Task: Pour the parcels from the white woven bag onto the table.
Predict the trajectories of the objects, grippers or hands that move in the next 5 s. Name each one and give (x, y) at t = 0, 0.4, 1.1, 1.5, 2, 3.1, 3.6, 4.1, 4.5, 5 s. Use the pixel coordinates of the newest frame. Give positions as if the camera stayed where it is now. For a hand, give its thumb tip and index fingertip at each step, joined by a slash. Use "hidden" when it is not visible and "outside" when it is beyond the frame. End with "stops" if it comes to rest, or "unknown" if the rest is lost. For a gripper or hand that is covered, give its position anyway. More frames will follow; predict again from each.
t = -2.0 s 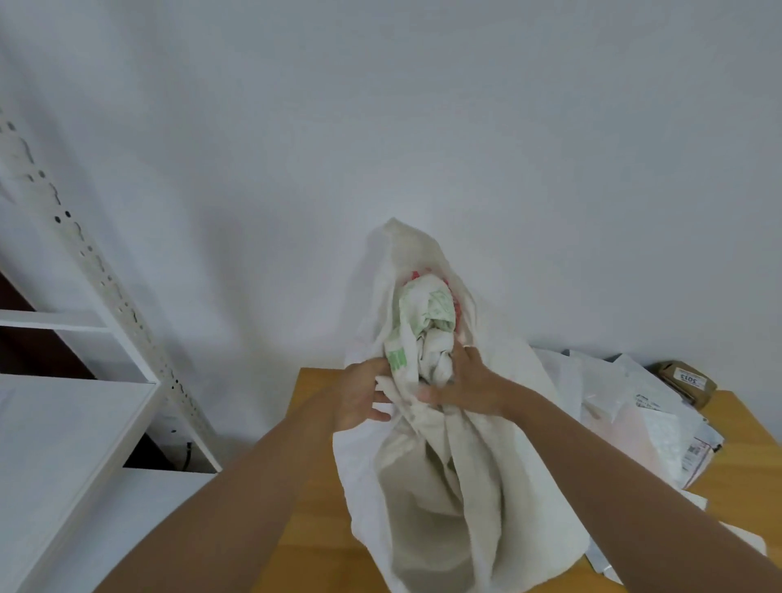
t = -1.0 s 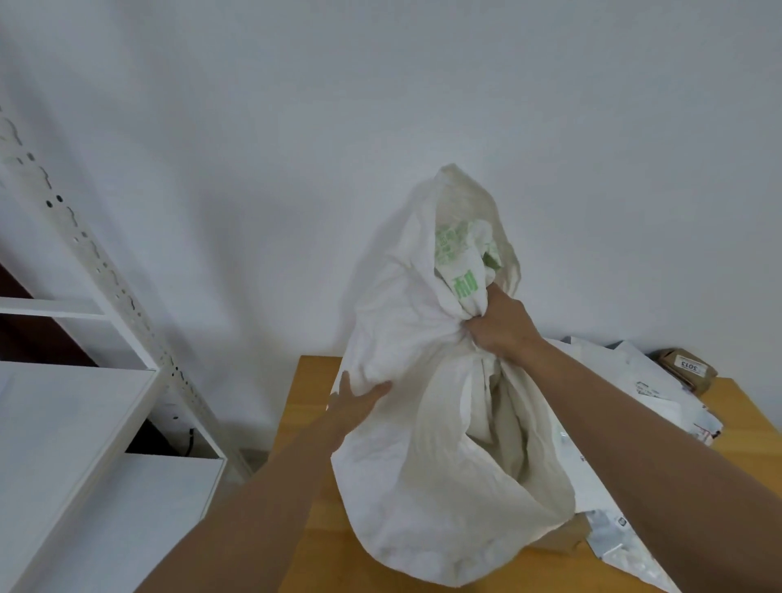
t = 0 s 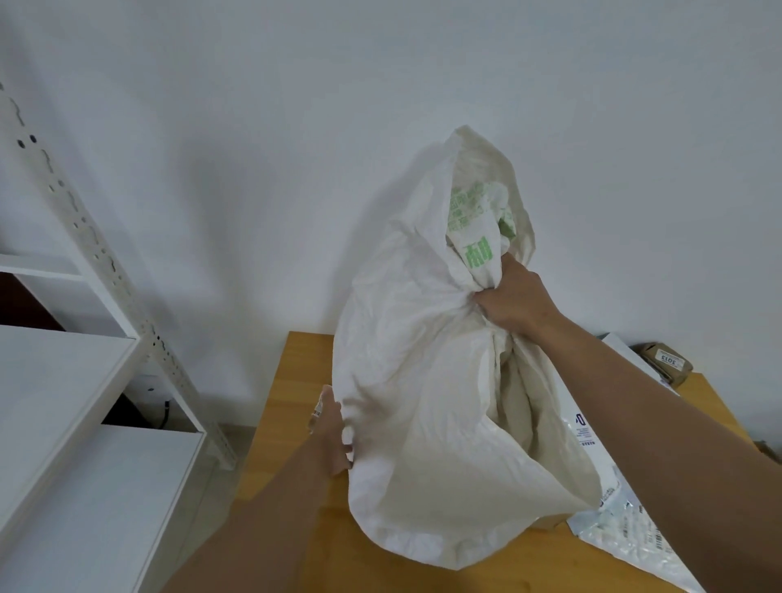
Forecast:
white woven bag: (446, 367) (443, 342) (494, 328) (555, 316) (572, 286) (482, 322) (486, 344) (491, 366) (504, 291) (530, 268)
left hand: (334, 380)/(350, 404) (331, 376)/(347, 398) (387, 395)/(376, 420) (456, 396)/(434, 393) (425, 365)/(395, 351) (388, 206)/(387, 206) unknown
right hand: (477, 289)/(481, 259) (488, 274)/(498, 250) (544, 275)/(552, 242) (604, 239)/(586, 193) (614, 217)/(598, 181) (722, 310)/(718, 208) unknown

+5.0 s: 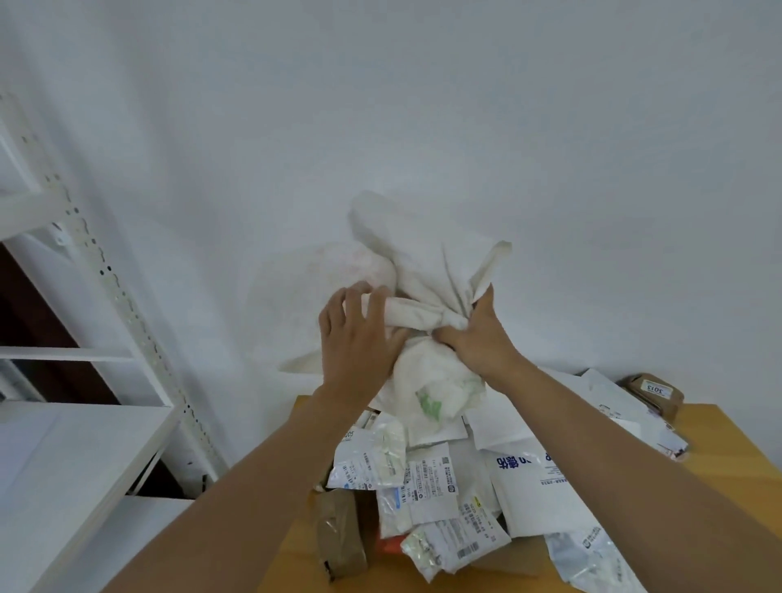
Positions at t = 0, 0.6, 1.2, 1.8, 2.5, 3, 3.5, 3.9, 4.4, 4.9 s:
white woven bag: (403, 306) (407, 316) (420, 333) (407, 346) (399, 397) (399, 392) (406, 388) (425, 380) (419, 387) (402, 364)
left hand: (405, 326)/(374, 294) (419, 380)/(397, 391) (400, 387)/(372, 375) (375, 330)/(378, 320) (438, 378)/(380, 304) (373, 337)/(382, 338) (398, 347)/(397, 337) (381, 375)/(342, 267) (368, 373)/(359, 343) (368, 353)/(363, 363)
right hand: (431, 331)/(467, 277) (399, 381)/(415, 368) (421, 408)/(436, 354) (450, 382)/(422, 346) (425, 322)/(416, 315) (426, 433)/(437, 352) (423, 403)/(416, 396) (504, 385)/(492, 362) (453, 383)/(442, 337) (408, 414)/(439, 327)

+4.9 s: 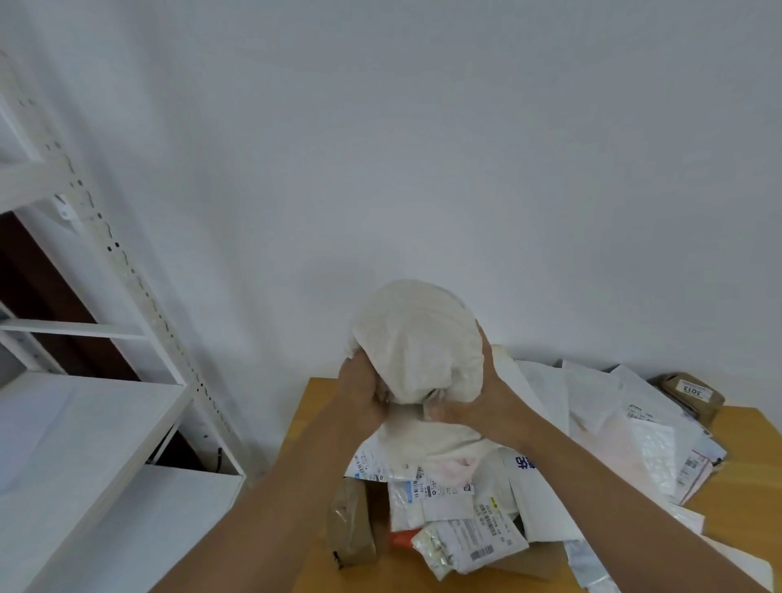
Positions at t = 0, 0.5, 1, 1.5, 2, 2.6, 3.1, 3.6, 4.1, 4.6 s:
white woven bag: (422, 361) (419, 361) (412, 332) (427, 328) (462, 354) (460, 414) (456, 341) (481, 344) (576, 375) (690, 409)
left hand: (384, 346)/(379, 358) (377, 355)/(394, 362) (359, 355)/(378, 355) (408, 368)/(404, 366) (439, 406)/(449, 409) (422, 391)/(448, 391) (416, 322)/(448, 313) (458, 346)/(489, 348) (562, 381)/(580, 378) (701, 465)/(694, 457)
right hand: (427, 416)/(463, 322) (426, 419)/(440, 345) (412, 395)/(465, 323) (431, 376)/(462, 323) (474, 373)/(486, 321) (493, 463)/(496, 348) (496, 347)/(510, 299) (535, 317)/(490, 319) (630, 351)/(622, 334) (729, 445)/(734, 374)

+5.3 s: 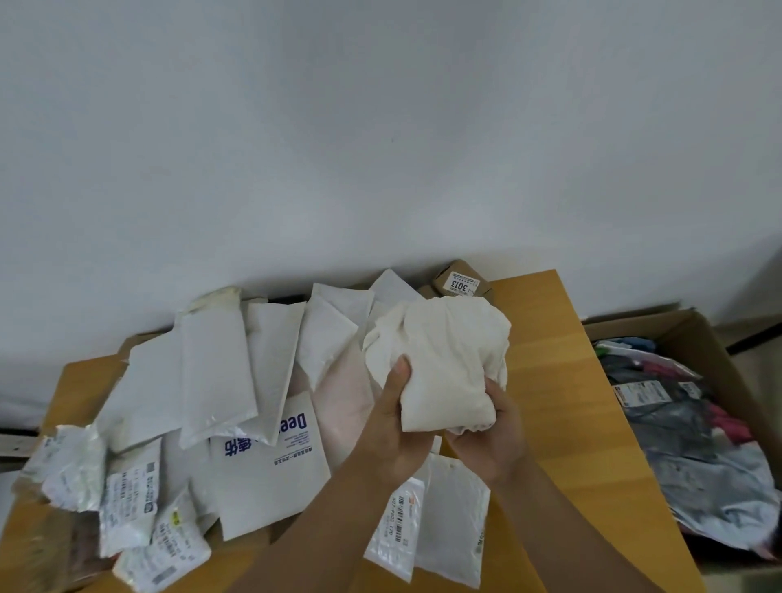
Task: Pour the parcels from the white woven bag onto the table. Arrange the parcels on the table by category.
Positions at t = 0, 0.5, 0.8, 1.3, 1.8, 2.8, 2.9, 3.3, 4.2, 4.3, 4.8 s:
white woven bag: (440, 361) (465, 346) (512, 350) (577, 317) (537, 292) (522, 295) (524, 291) (529, 285) (536, 293) stops
left hand: (422, 352)/(438, 346) (457, 352)/(440, 327) (510, 353)/(488, 324) (568, 342)/(530, 342) (552, 330)/(537, 299) (533, 324)/(524, 282) (534, 323)/(525, 280) (526, 302)/(515, 267) (338, 351)/(322, 321) (289, 369)/(268, 339) (177, 423)/(156, 408)
right hand: (467, 373)/(440, 359) (496, 373)/(485, 359) (532, 350)/(526, 340) (590, 312)/(602, 310) (547, 296)/(589, 299) (539, 303)/(559, 309) (541, 301)/(573, 298) (532, 298)/(569, 273) (361, 346)/(373, 310) (331, 359)/(340, 319) (201, 402)/(248, 340)

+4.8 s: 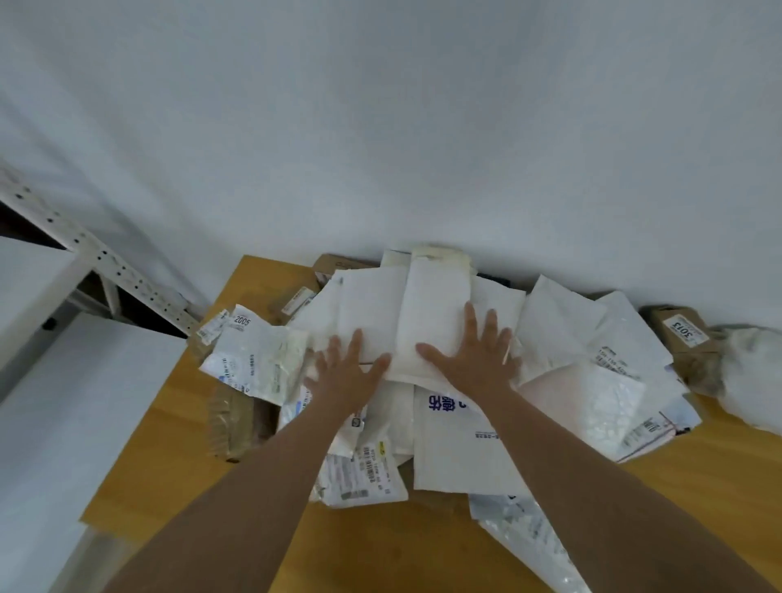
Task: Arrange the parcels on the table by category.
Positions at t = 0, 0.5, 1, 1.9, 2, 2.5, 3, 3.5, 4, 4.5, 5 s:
white Deeyeo mailer: (464, 443) (464, 443) (437, 466) (453, 518) stops
pale pink padded mailer: (556, 397) (556, 397) (556, 397) (556, 397) (556, 397) (556, 397) (556, 397) (556, 397) (556, 397) (556, 397) (525, 494)
small square white padded mailer: (550, 336) (550, 336) (550, 336) (550, 336) (550, 336) (550, 336) (550, 336) (550, 336) (550, 336) (550, 336) (563, 511)
gray plastic mailer with label: (514, 507) (514, 507) (514, 507) (514, 507) (514, 507) (514, 507) (538, 539) (581, 588) outside outside outside
white mailer with orange-logo label: (532, 538) hidden hidden (565, 564) (575, 573) outside outside outside (776, 580) (762, 526) (762, 526)
plain grayish-white bubble mailer: (621, 548) (621, 548) (621, 548) (657, 584) outside outside outside outside (745, 502) (738, 464) (738, 464)
long white mailer with yellowed end: (434, 315) (430, 340) (425, 355) stops
left hand: (386, 354)/(356, 330) (356, 388)/(334, 349) (406, 455)/(393, 421) (458, 577)/(447, 550) outside/(497, 580) outside/(541, 532) outside/(565, 544) outside/(587, 555) outside/(585, 564) outside/(625, 592) (597, 565)/(546, 497)
right hand: (420, 345)/(471, 304) (413, 378)/(472, 336) (480, 467)/(532, 442) (543, 581)/(578, 539) outside/(606, 555) outside outside/(698, 589) outside/(727, 578) (710, 539)/(750, 515) (685, 563)/(686, 521) outside/(631, 541)

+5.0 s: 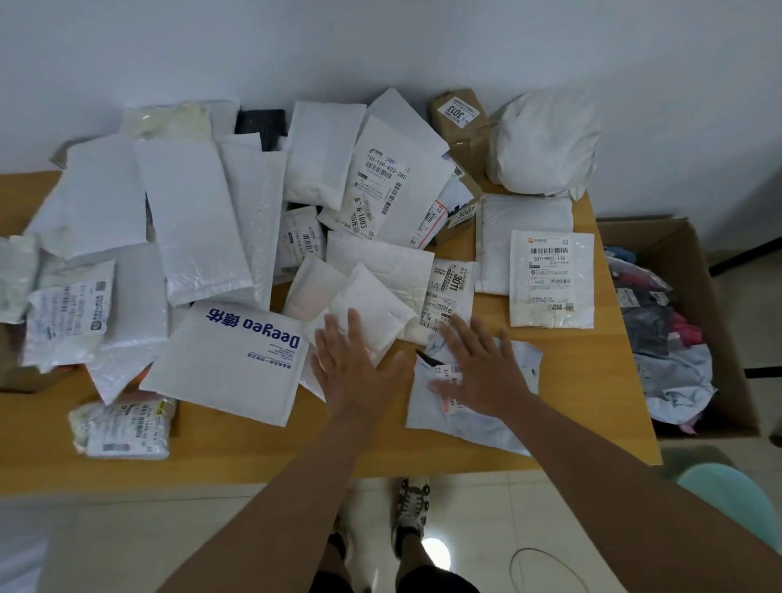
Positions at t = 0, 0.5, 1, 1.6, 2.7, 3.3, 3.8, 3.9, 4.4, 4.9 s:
white Deeyeo mailer: (230, 362) (230, 362) (272, 394) (302, 413) (329, 449) (297, 430) (282, 427) (281, 429) (277, 432) (307, 452)
pale pink padded mailer: (318, 312) (331, 324) (355, 348) (375, 362) (384, 409) (378, 415) (377, 397) (371, 394) (373, 386) (388, 427)
small square white padded mailer: (367, 318) (391, 332) (427, 365) (446, 373) (443, 395) (458, 416) (475, 403) (478, 409) (471, 405) (482, 423)
gray plastic mailer with label: (474, 391) (525, 401) (531, 406) (534, 398) (475, 390) (475, 390) (475, 390) (475, 390) (554, 389) (573, 410)
glossy white bubble mailer: (389, 271) (389, 271) (389, 271) (389, 271) (389, 271) (347, 318) (354, 332) (369, 341) stops
white envelope with barcode labels: (391, 186) (391, 186) (391, 186) (391, 186) (375, 242) (371, 254) stops
left hand: (401, 353)/(350, 311) (392, 337)/(355, 315) (422, 362)/(380, 338) (416, 368)/(382, 345) (354, 289)/(327, 250) (349, 422)/(321, 391) (366, 435)/(348, 389) (353, 436)/(341, 393) (387, 438)/(347, 388) (284, 365)/(255, 331)
right hand: (431, 384)/(446, 328) (450, 391)/(459, 341) (481, 325)/(502, 301) (509, 341)/(532, 331) (397, 266)/(424, 214) (393, 381)/(413, 342) (413, 376)/(434, 347) (419, 377)/(438, 350) (492, 359)/(528, 350) (293, 362)/(332, 318)

